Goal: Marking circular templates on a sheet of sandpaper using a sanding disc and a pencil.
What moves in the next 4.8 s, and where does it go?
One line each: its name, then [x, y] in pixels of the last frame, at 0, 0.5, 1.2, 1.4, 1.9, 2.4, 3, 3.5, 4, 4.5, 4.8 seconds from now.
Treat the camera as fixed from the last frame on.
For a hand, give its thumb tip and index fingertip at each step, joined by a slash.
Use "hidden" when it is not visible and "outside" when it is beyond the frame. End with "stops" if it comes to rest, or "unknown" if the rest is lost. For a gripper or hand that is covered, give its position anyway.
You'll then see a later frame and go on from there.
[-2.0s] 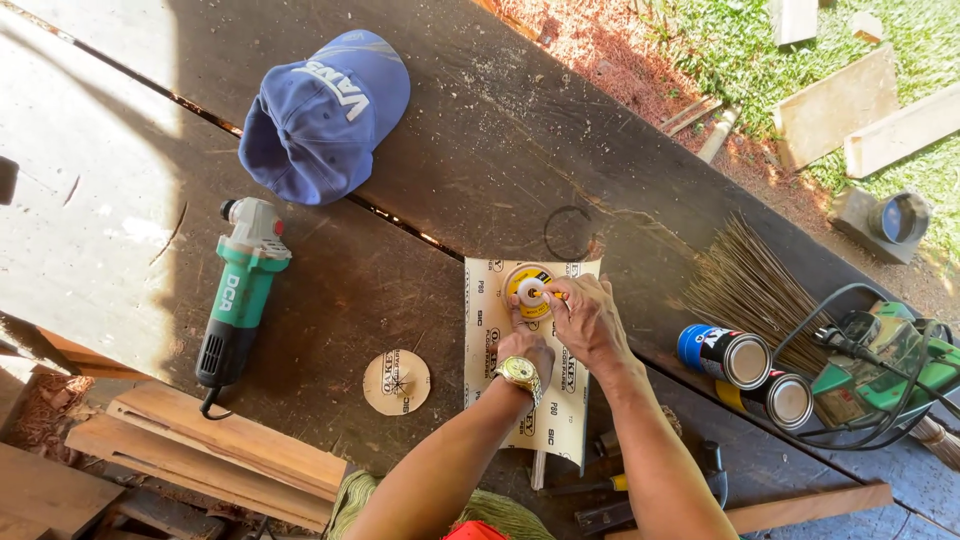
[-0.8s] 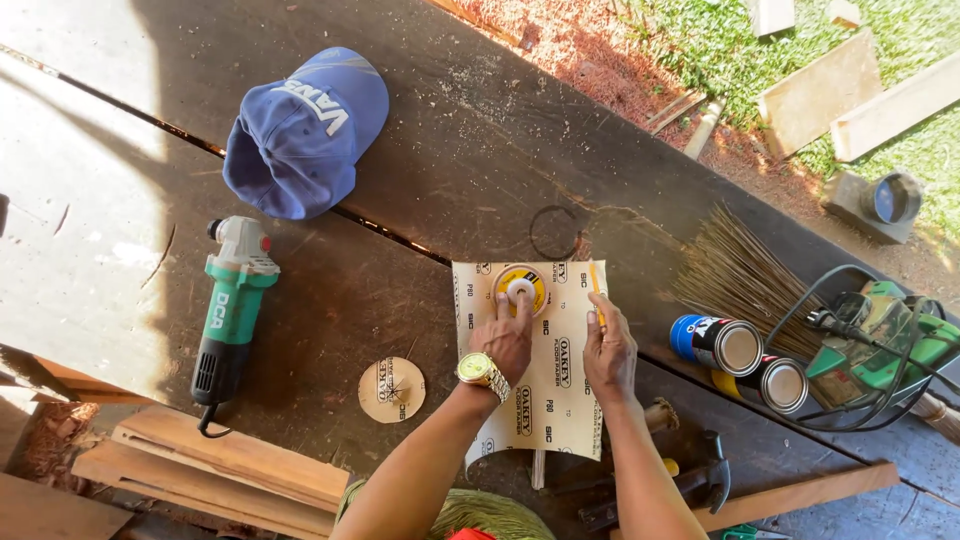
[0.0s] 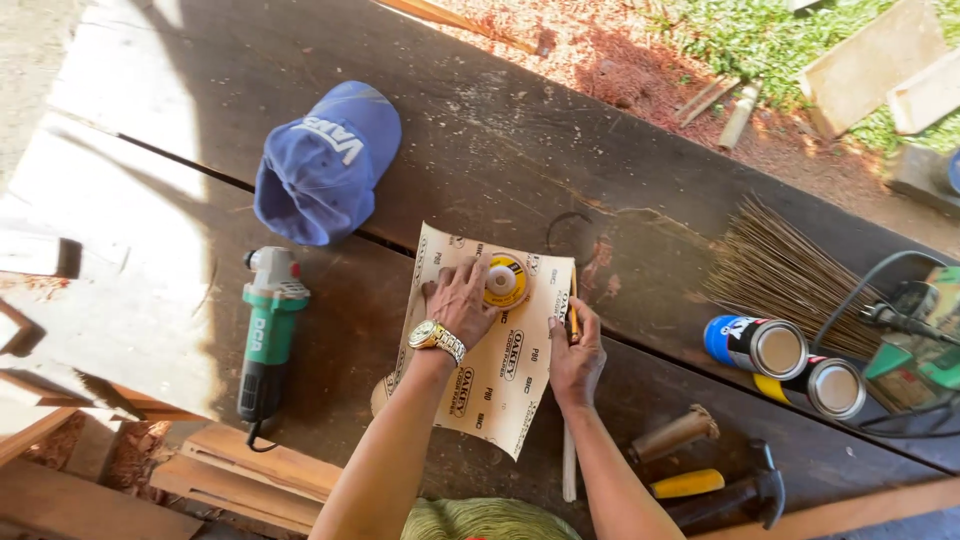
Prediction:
yellow sanding disc: [501, 280] [510, 281] [523, 282] [523, 282] [524, 285] [523, 285] [524, 281] [524, 280] [525, 281] [518, 283] [517, 281]
yellow pencil: [573, 305] [556, 274] [559, 273] [559, 274] [558, 276] [558, 276] [559, 273] [562, 274] [596, 277] [519, 284] [512, 283]
left hand: [494, 315]/[485, 256] [498, 310]/[486, 269] [501, 304]/[494, 274] [499, 302]/[493, 271] [495, 311]/[498, 278] [508, 337]/[519, 305] stops
right hand: [554, 321]/[575, 302] [523, 325]/[550, 279] [527, 323]/[555, 279] [528, 323]/[555, 280] [527, 318]/[554, 283] [530, 318]/[553, 282] [533, 317]/[554, 280] [546, 324]/[559, 282] [589, 291]/[594, 273] [516, 286]/[515, 279] [511, 285]/[510, 279]

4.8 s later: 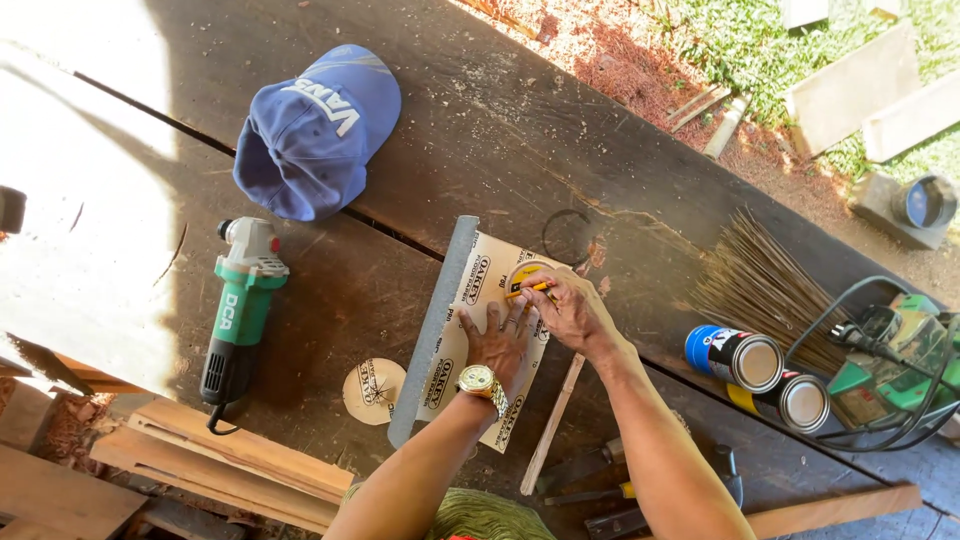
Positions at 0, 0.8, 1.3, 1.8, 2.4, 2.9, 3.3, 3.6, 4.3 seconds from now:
yellow pencil: [531, 289] [581, 282] [580, 284] [573, 283] [590, 259] [543, 267] [570, 272] [581, 282] [552, 275]
right hand: [530, 291]/[529, 285] [545, 321]/[565, 271] [543, 319]/[564, 267] [541, 319]/[559, 267] [589, 256]/[581, 257] [538, 270]/[532, 264] [562, 272]/[556, 262] [574, 285]/[572, 275] [543, 273]/[543, 267]

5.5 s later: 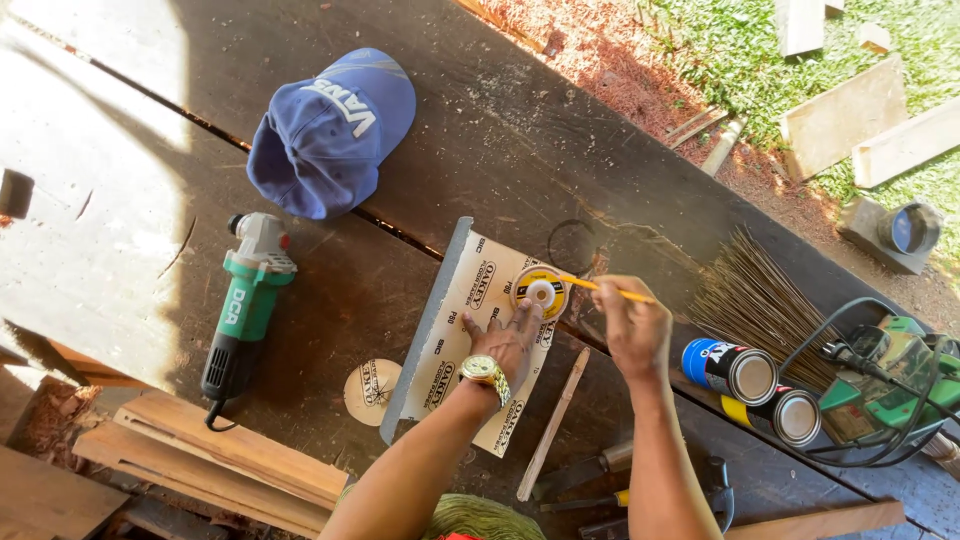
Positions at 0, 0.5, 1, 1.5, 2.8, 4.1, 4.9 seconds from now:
yellow pencil: [606, 289] [556, 348] [556, 343] [569, 341] [592, 296] [623, 287] [538, 278]
left hand: [513, 345]/[537, 303] [531, 302]/[524, 290] [511, 313]/[538, 282] [504, 313]/[528, 282] [531, 303]/[528, 291] [522, 305]/[530, 288] [521, 332]/[538, 294]
right hand: [604, 286]/[594, 284] [549, 346]/[550, 333] [543, 339]/[547, 328] [568, 341]/[568, 333] [592, 293]/[596, 288] [622, 284]/[619, 281] [536, 278]/[534, 274]

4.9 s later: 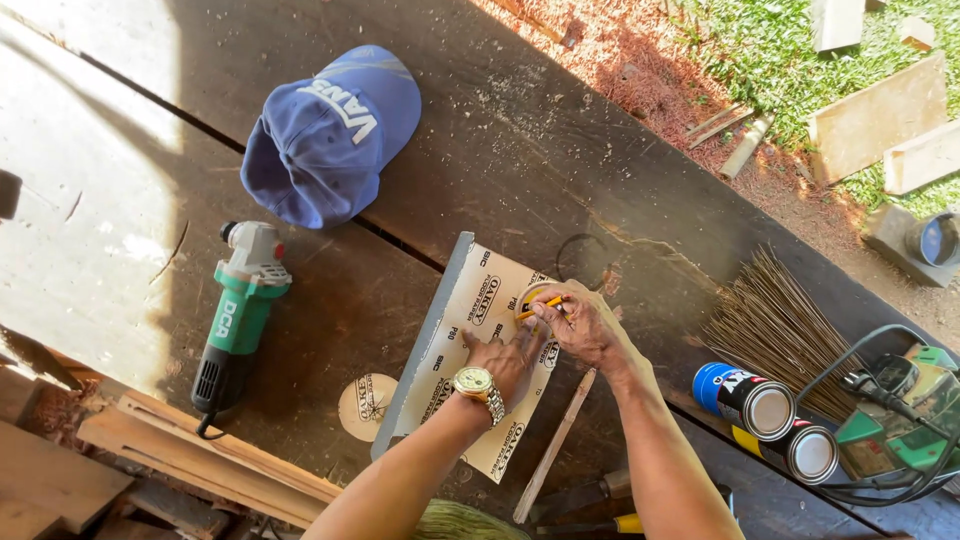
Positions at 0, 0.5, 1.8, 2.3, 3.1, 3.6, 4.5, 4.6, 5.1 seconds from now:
sandpaper sheet: [482, 360] [477, 360] [488, 360] [491, 365] [464, 357] [461, 359] [459, 355] stops
yellow sanding disc: [543, 307] [541, 310] [551, 314] [551, 317] [524, 334] [459, 362] [459, 353] stops
yellow pencil: [542, 306] [551, 291] [603, 327] [595, 303] [589, 377] [511, 401] [510, 393] stops
left hand: [522, 359]/[541, 320] [519, 356]/[532, 327] [520, 354]/[533, 334] [514, 370]/[538, 339] [436, 436]/[433, 364] [430, 432]/[423, 359] [425, 425]/[425, 351] [427, 423]/[426, 350] [423, 411]/[427, 346]
right hand: [539, 306]/[538, 301] [542, 290]/[540, 284] [596, 324]/[598, 321] [550, 348]/[576, 295] [518, 371]/[531, 325] [457, 396]/[472, 346] [461, 391]/[474, 333] stops

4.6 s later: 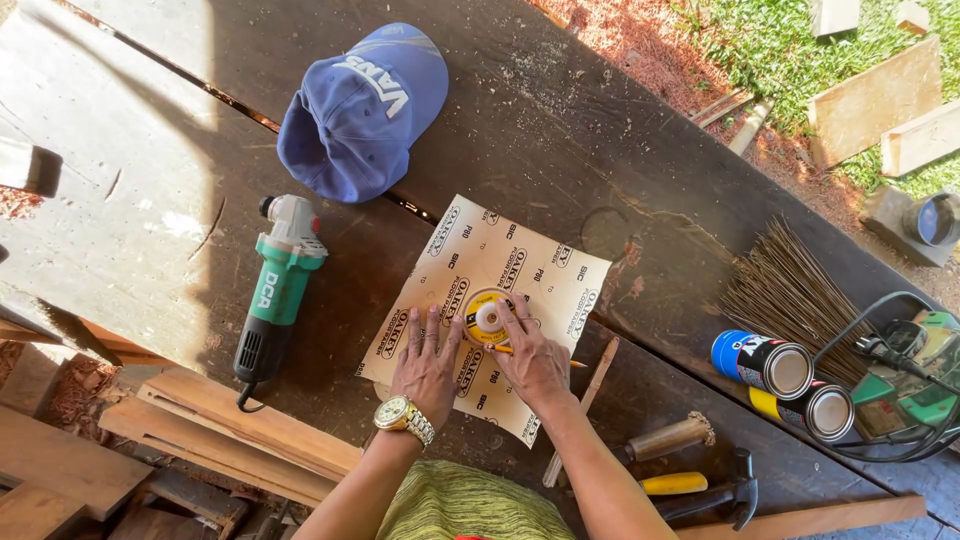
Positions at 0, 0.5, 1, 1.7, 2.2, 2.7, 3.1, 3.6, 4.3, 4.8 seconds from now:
yellow pencil: [538, 355] [540, 354] [535, 352] [534, 355] [534, 355] [533, 355] [534, 350] [537, 298] [473, 309] [509, 294]
left hand: [458, 386]/[457, 315] [454, 375]/[458, 311] [447, 371]/[454, 313] [442, 365]/[439, 318] [440, 367]/[461, 318] [457, 366]/[479, 314] [451, 366]/[486, 321] stops
right hand: [491, 354]/[503, 299] [493, 351]/[504, 296] [492, 350]/[500, 295] [490, 352]/[497, 298] [489, 351]/[497, 299] [494, 353]/[500, 298] [496, 350]/[499, 295] [515, 294]/[516, 287] [457, 304]/[460, 309] [489, 290]/[500, 288]

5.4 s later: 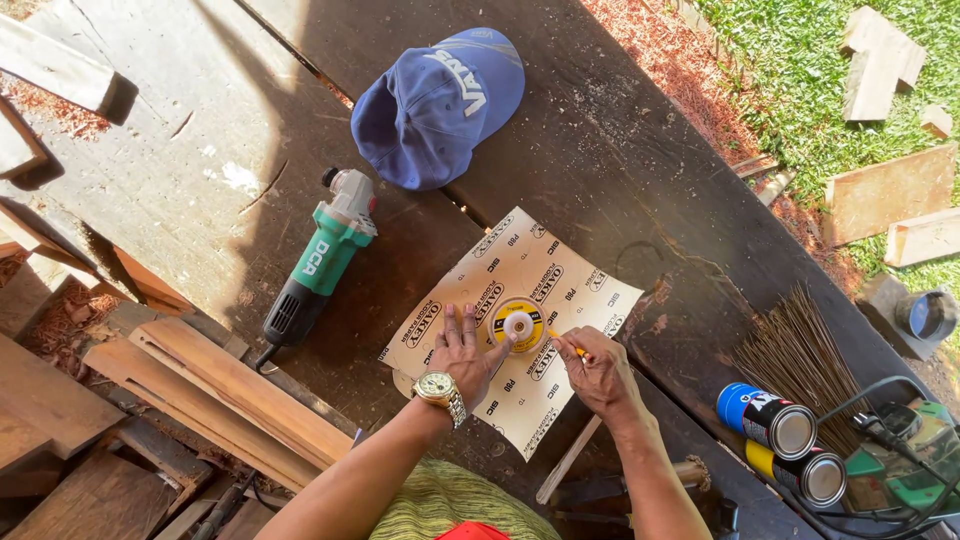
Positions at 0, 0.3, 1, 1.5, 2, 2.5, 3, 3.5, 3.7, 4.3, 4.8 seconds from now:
yellow pencil: [573, 349] [542, 368] [551, 373] [577, 354] [576, 316] [517, 326] [512, 341] [545, 332] [546, 337] [544, 338] hidden
left hand: [483, 360]/[513, 333] [489, 350]/[512, 332] [503, 349]/[506, 342] [502, 359]/[514, 335] [494, 375]/[510, 336] [480, 382]/[510, 338] [480, 384]/[508, 340] [478, 382]/[510, 336] [478, 386]/[511, 337] [475, 381]/[512, 338] [475, 376]/[514, 340]
right hand: [557, 341]/[564, 342] [533, 363]/[535, 364] [541, 367]/[538, 365] [564, 345]/[572, 351] [560, 308]/[567, 314] [505, 320]/[507, 323] [501, 336]/[505, 345] [536, 326]/[542, 329] [532, 331]/[537, 330] [532, 335]/[538, 332] [515, 361]/[549, 305]

